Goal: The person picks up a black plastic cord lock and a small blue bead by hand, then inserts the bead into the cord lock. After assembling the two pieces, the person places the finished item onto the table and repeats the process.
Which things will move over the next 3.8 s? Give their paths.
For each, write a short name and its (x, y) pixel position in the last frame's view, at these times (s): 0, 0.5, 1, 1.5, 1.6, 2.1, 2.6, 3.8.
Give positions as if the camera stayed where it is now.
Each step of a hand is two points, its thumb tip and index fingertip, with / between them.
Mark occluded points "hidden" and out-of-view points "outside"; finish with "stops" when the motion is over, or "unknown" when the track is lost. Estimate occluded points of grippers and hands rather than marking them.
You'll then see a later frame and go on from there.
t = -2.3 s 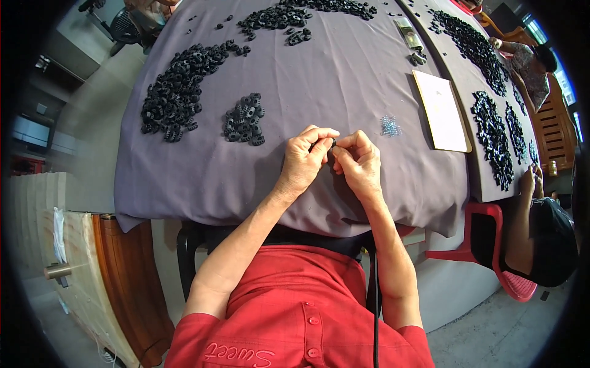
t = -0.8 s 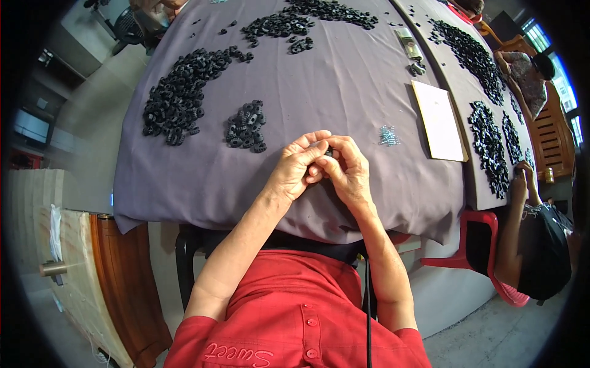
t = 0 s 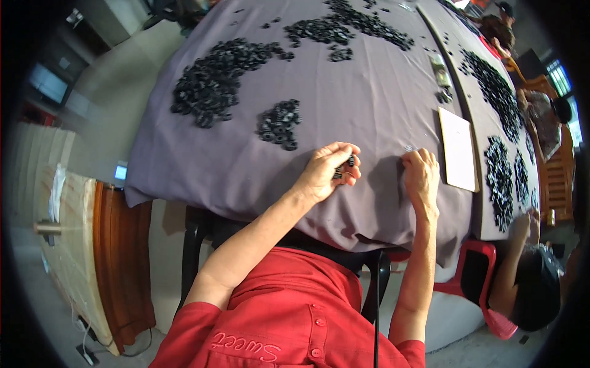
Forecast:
assembled black cord locks: (345, 167) (164, 212) hidden hidden hidden hidden hidden hidden
small pile of black cord lock shells: (279, 124) (279, 124) (279, 124) (279, 124) (279, 124) (299, 121) (300, 131) (297, 134)
left hand: (347, 145)/(356, 151) (166, 194)/(169, 203) (207, 204)/(209, 197) (213, 190)/(210, 193) (244, 157)/(245, 151) (327, 159)/(324, 123) (289, 147)/(302, 129) (277, 143)/(288, 130)
right hand: (408, 161)/(407, 160) (401, 158)/(402, 157) (389, 167)/(392, 165) (384, 169)/(386, 161) (385, 170)/(386, 163) (381, 167)/(383, 161) (387, 169)/(386, 163) (382, 170)/(382, 165)

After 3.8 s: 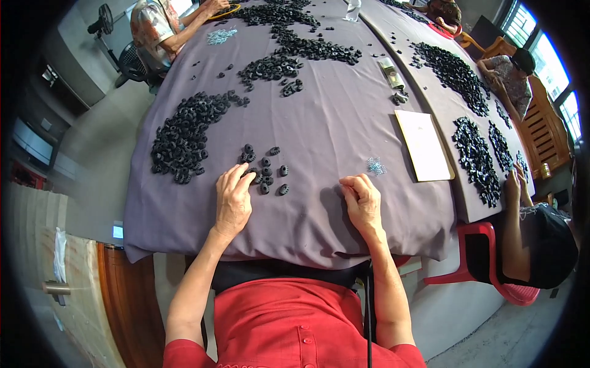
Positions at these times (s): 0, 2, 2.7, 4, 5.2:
handful of black cord lock shells: (239, 99) (239, 99) (247, 152) (241, 146) (241, 146)
black cord lock shell: hidden hidden hidden (304, 182) (316, 200)
left hand: (244, 187)/(252, 173) (253, 94)/(246, 89) (257, 156)/(259, 145) (303, 187)/(306, 179) (315, 203)/(320, 194)
right hand: (346, 187)/(345, 183) (350, 191)/(349, 186) (443, 153)/(440, 150) (331, 194)/(329, 189) (321, 203)/(325, 198)

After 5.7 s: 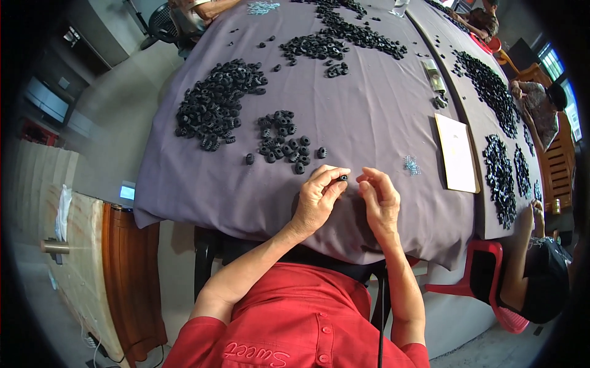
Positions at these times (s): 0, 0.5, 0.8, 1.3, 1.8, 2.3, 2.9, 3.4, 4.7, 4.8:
black cord lock shell: (342, 178) (331, 174) (336, 168) (335, 183) (336, 181) (337, 181) (340, 181) (346, 187) (351, 194) (350, 194)
handful of black cord lock plungers: (336, 70) (336, 70) (336, 70) (336, 70) (336, 70) (336, 70) (336, 70) (336, 70) (323, 67) (331, 72)
small blue spring: hidden hidden hidden hidden (415, 166) (421, 172) (377, 174) (372, 155) stops
left hand: (343, 183)/(348, 173) (332, 178)/(335, 162) (335, 172)/(337, 162) (335, 188)/(339, 178) (336, 186)/(339, 177) (337, 186)/(339, 177) (339, 186)/(343, 178) (345, 193)/(348, 185) (350, 201)/(353, 187) (350, 200)/(352, 187)
right hand: (363, 184)/(363, 173) (354, 174)/(352, 170) (356, 165)/(354, 161) (370, 189)/(368, 182) (420, 174)/(419, 168) (422, 173)/(421, 170) (381, 174)/(376, 169) (352, 101)/(351, 94) (319, 86)/(313, 70) (326, 94)/(320, 80)

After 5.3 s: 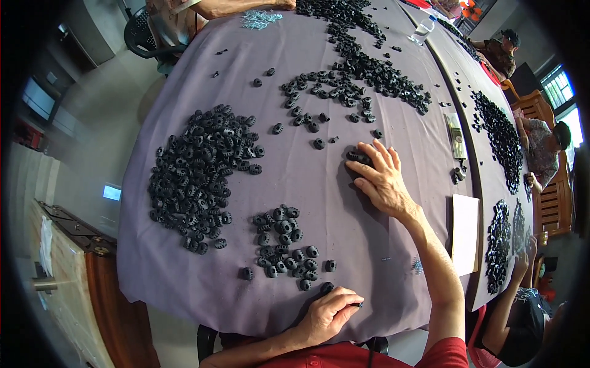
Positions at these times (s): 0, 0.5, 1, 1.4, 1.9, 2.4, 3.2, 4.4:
black cord lock shell: (358, 304) (357, 304) (346, 282) (352, 293) (351, 292) (350, 292) (348, 295) (329, 305)
handful of black cord lock plungers: (365, 161) (379, 173) stops
black cord lock plunger: (333, 140) (333, 145) (368, 278) (358, 295) (354, 297) (353, 297) (349, 300) (327, 309)
left hand: (355, 307)/(360, 297) (355, 306)/(360, 298) (341, 286)/(349, 274) (349, 294)/(350, 288) (348, 293)/(351, 287) (349, 293)/(351, 288) (344, 293)/(342, 274) (330, 299)/(342, 292)
right hand: (357, 182)/(351, 165) (342, 147)/(340, 144) (371, 279)/(370, 272) (361, 298)/(362, 292) (357, 298)/(360, 293) (355, 298)/(360, 295) (346, 304)/(355, 287) (374, 283)/(380, 268)

